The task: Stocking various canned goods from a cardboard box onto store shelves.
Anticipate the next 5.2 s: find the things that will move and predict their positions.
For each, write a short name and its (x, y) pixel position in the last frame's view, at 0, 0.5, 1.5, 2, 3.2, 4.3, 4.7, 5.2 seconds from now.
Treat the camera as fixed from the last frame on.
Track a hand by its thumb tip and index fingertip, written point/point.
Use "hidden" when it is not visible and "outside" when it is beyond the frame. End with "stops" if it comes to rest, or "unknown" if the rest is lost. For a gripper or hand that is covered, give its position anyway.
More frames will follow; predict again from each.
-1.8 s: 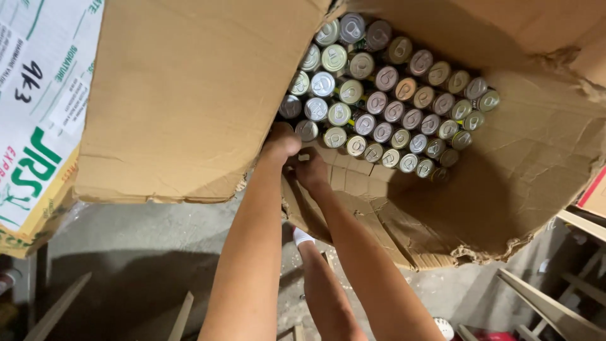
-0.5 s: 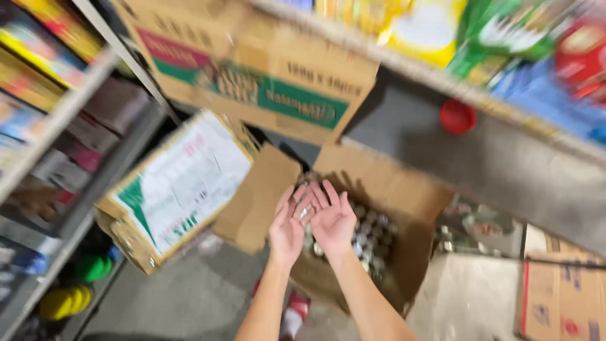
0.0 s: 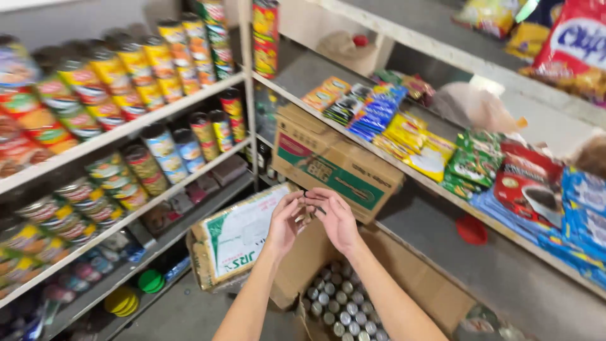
black Family's sardine can: hidden hidden outside outside outside (384, 275) (375, 319) (338, 329)
black Family's sardine can: hidden hidden outside outside outside (348, 254) (345, 292) (330, 303)
left hand: (294, 200)/(300, 193) (157, 126)/(163, 120) outside outside outside (357, 261)/(358, 244) (350, 306)/(354, 285) (328, 312)/(338, 297)
right hand: (334, 195)/(317, 189) (206, 119)/(181, 114) outside outside outside (379, 274)/(389, 263) (365, 324)/(379, 313) (332, 334)/(341, 322)

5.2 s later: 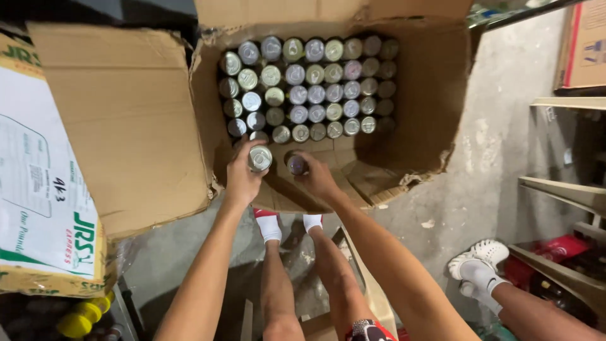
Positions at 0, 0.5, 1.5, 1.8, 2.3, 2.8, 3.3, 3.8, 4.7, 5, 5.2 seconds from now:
black Family's sardine can: (297, 165) (273, 155) (267, 153) stops
black Family's sardine can: (259, 158) (253, 152) (280, 162) (289, 159) (294, 157) (289, 151) stops
left hand: (267, 170)/(261, 141) (261, 163)/(251, 136) (281, 175)/(280, 151) (287, 170)/(278, 142) (273, 181)/(273, 154) (273, 184)/(274, 160) (272, 182)/(278, 159) (272, 179)/(274, 161) (273, 182)/(275, 158) (279, 175)/(277, 147) (281, 161)/(273, 141)
right hand: (295, 177)/(294, 151) (265, 164)/(278, 146) (286, 158)/(280, 152) (297, 162)/(292, 146) (299, 159)/(297, 148) (295, 153)/(298, 151) (297, 155)/(296, 149) (296, 153)/(296, 149) (295, 149)/(294, 142) (296, 150)/(298, 150) (302, 149)/(307, 155)

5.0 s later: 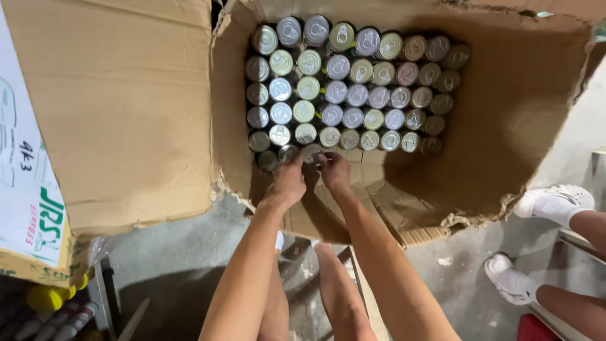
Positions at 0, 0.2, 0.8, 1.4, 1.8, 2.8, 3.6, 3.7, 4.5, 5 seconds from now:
left hand: (298, 181)/(302, 148) (304, 166)/(299, 140) (260, 88)/(241, 7) unknown
right hand: (320, 154)/(322, 154) (328, 154)/(332, 162) (315, 91)/(288, 95) unknown

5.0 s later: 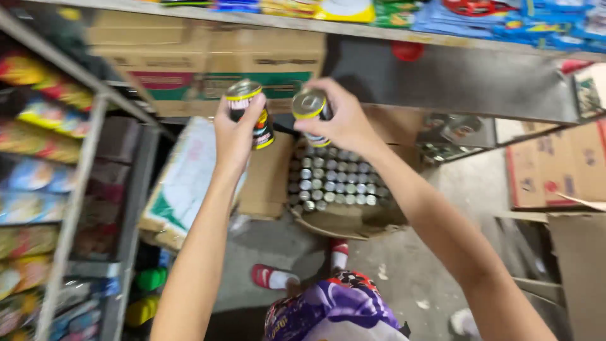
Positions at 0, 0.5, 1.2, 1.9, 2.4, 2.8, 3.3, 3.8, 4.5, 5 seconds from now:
black Family's sardine can: (312, 117) (375, 155) (348, 203) (336, 209) stops
black Family's sardine can: (250, 114) (345, 150) (328, 193) (323, 198) (331, 199) (343, 200) (355, 206) (348, 208) stops
left hand: (260, 99)/(253, 89) (352, 163)/(341, 145) (331, 204)/(327, 190) (323, 211)/(325, 196) (330, 214)/(333, 198) (340, 212)/(344, 198) (345, 220)/(344, 205) (346, 230)/(339, 213) stops
right hand: (301, 128)/(307, 91) (370, 166)/(375, 145) (347, 209)/(354, 199) (331, 211)/(340, 205) (341, 217)/(341, 208) (350, 206)/(347, 205) (354, 210)/(354, 208) (348, 214)/(349, 209) (347, 218)/(348, 207) (353, 228)/(352, 224)

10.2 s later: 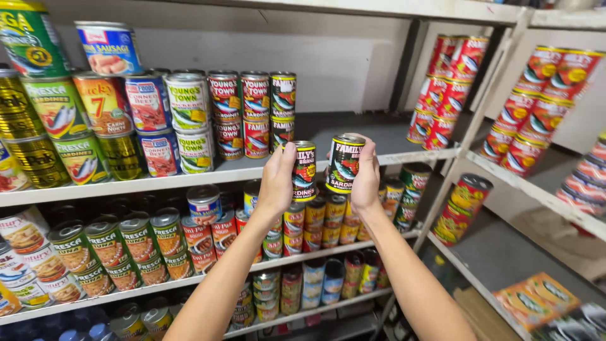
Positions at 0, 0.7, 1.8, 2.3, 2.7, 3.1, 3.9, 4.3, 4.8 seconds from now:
black Family's sardine can: (345, 164) outside outside outside outside outside outside outside outside
black Family's sardine can: (303, 171) (366, 322) outside outside outside outside outside outside outside
left hand: (289, 144)/(297, 159) (354, 303)/(361, 310) outside outside outside outside outside outside outside
right hand: (374, 142)/(348, 138) outside/(415, 321) outside outside outside outside outside outside outside

